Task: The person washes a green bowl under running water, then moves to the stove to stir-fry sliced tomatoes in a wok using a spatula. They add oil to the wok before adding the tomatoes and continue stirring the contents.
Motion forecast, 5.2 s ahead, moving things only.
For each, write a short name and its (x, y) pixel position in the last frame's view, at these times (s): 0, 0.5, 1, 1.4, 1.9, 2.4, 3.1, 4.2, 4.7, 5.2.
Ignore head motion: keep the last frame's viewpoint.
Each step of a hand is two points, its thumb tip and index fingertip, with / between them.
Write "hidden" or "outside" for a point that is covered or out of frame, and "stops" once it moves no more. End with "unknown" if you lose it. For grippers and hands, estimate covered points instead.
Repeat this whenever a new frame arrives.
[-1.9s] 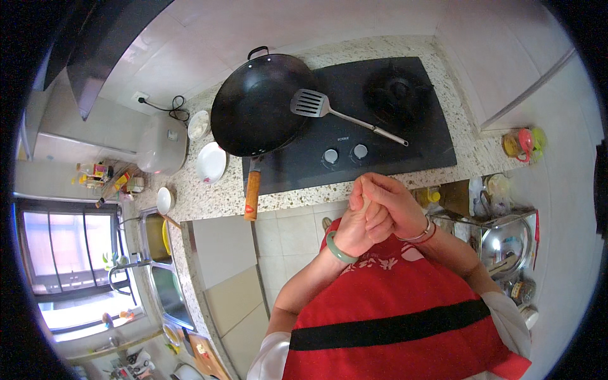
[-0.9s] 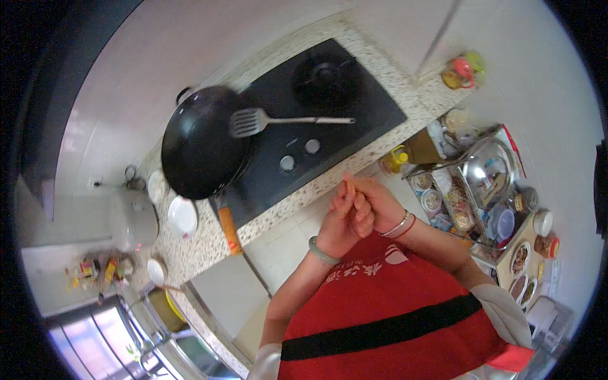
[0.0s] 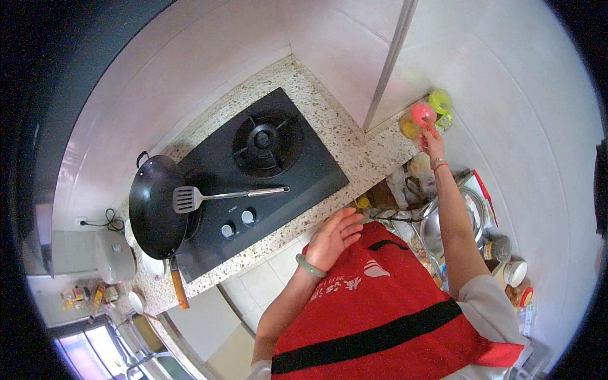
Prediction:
oil dispenser with red lid: (418, 120) (357, 153) (188, 218) (159, 233) (153, 230) (152, 233) (160, 216) (161, 208) (158, 210) (149, 203)
left hand: (338, 213)/(352, 211) (315, 225)/(328, 220) (211, 267)/(219, 261) (183, 277)/(189, 271) (178, 277)/(184, 273) (172, 272)/(175, 262) (171, 268)/(173, 254) stops
right hand: (423, 130)/(423, 132) (385, 149)/(377, 155) (183, 197)/(205, 212) (139, 219)/(161, 224) (132, 216)/(153, 222) (131, 218)/(152, 224) (140, 215)/(159, 205) (142, 212)/(153, 199) (140, 215)/(150, 201) (127, 195)/(148, 190)

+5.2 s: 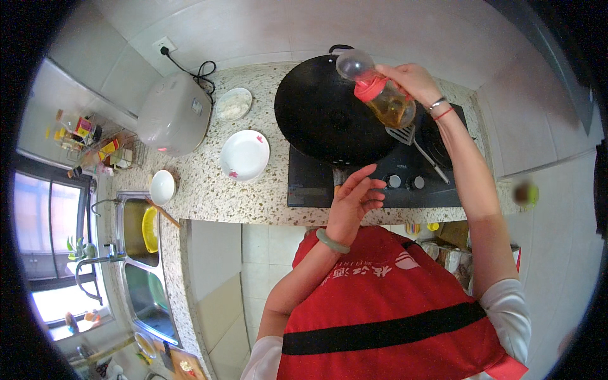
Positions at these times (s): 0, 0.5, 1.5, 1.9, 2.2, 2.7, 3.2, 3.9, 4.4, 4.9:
oil dispenser with red lid: (384, 99) (421, 124) (507, 201) (508, 199) stops
left hand: (366, 180)/(373, 167) (405, 182)/(405, 165) (501, 212)/(499, 212) (497, 219)/(495, 219) (495, 213)/(494, 215) (422, 229)/(429, 220) (274, 322)/(277, 311) (224, 377)/(219, 371) outside outside
right hand: (378, 69)/(399, 90) (477, 126)/(465, 150) (520, 214)/(514, 215) (518, 212)/(514, 209) (514, 219)/(506, 212) (436, 222)/(422, 221) (285, 305)/(278, 309) (212, 372)/(215, 373) outside outside

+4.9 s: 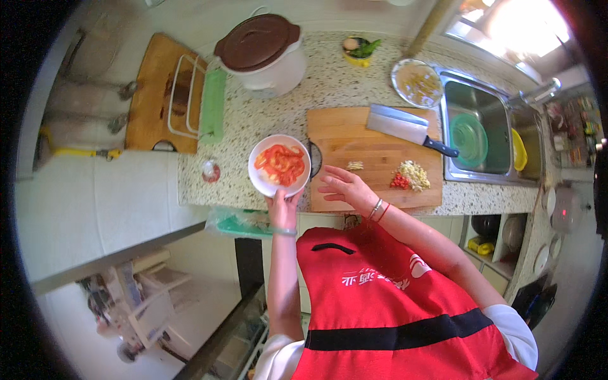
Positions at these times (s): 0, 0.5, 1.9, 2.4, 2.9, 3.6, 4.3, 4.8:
white bowl: (279, 166) (447, 219) (553, 306) (549, 303) (551, 313) (554, 302) (552, 282) (544, 248)
slotted metal spatula: (515, 340) (515, 340) (515, 340) (519, 333) (530, 323) (534, 329) (534, 324) (535, 321)
sliced tomatoes: (280, 164) (445, 220) (551, 303) (546, 299) (541, 311) (544, 313) (546, 308) (547, 303)
left hand: (285, 188)/(273, 175) (423, 233)/(415, 212) (557, 295)/(553, 290) (552, 296)/(552, 284) (544, 306)/(553, 305) (555, 294)/(557, 283) (543, 275)/(542, 266) (532, 244)/(527, 235)
right hand: (329, 177)/(326, 168) (454, 236)/(452, 218) (496, 350)/(501, 353) (504, 354)/(504, 354) (519, 343)/(515, 341) (519, 350)/(521, 348) (528, 339)/(528, 336) (531, 336)/(532, 334)

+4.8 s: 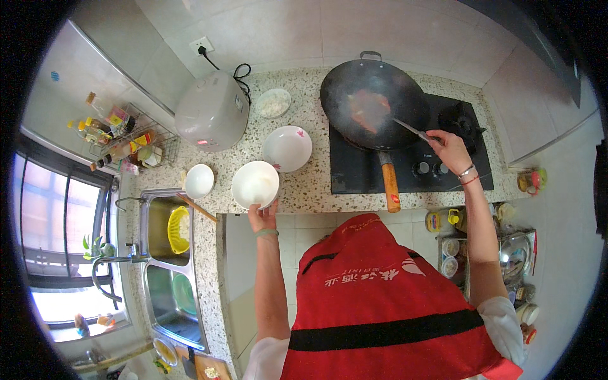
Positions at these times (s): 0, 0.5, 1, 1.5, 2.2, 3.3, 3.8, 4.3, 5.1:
white bowl: (256, 185) (243, 177) (243, 174) stops
slotted metal spatula: (405, 125) (409, 120) (408, 133) (427, 136) (424, 127) (407, 121) (426, 125) (404, 111) (424, 118)
sliced tomatoes: (368, 109) (368, 109) (367, 107) (369, 104) (378, 99) (377, 100) (379, 102) (369, 99) (372, 100)
left hand: (258, 203)/(256, 197) (249, 193)/(248, 186) (249, 190)/(249, 185) (266, 194)/(270, 190) (393, 187)/(404, 193) stops
right hand: (430, 141)/(428, 133) (427, 134)/(427, 130) (423, 142)/(421, 139) (456, 146)/(452, 138) (445, 118)/(445, 131) (423, 119)/(429, 134) (436, 127)/(448, 138) (415, 114)/(421, 126) (443, 116)/(447, 131)

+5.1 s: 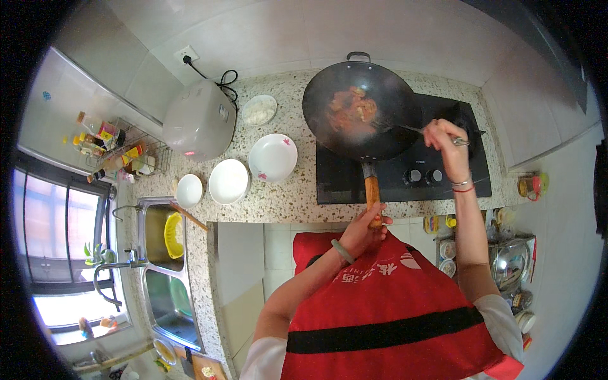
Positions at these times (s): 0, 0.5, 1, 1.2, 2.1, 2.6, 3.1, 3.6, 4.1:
slotted metal spatula: (410, 128) (390, 103) (391, 132) (388, 136) (391, 120) (386, 130) (388, 126) (387, 122) (393, 129)
sliced tomatoes: (351, 110) (353, 110) (355, 114) (359, 113) (349, 113) (358, 122) stops
left hand: (376, 203)/(387, 207) (374, 205)/(387, 209) (375, 205)/(387, 209) (378, 207)/(387, 211) (376, 213)/(389, 218) stops
right hand: (431, 127)/(435, 144) (413, 96)/(417, 114) (414, 130)/(422, 148) (406, 138)/(415, 154) (404, 113)/(411, 129) (402, 122)/(411, 140) (406, 119)/(417, 136) (398, 118)/(405, 132) (408, 119)/(418, 136)

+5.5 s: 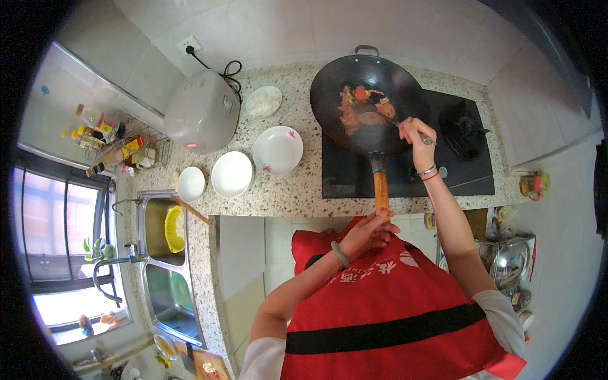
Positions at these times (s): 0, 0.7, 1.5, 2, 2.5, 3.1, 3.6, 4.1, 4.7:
slotted metal spatula: (391, 122) (390, 110) (397, 103) (383, 85) (405, 107) (384, 103) (396, 111) (397, 105) (392, 108)
right hand: (408, 121)/(414, 137) (423, 99)/(425, 114) (411, 95)/(422, 111) (386, 69)/(397, 83) (415, 99)/(428, 115) (399, 97)/(406, 115) (417, 102)/(423, 121) (429, 93)/(432, 108) (404, 109)/(412, 123)

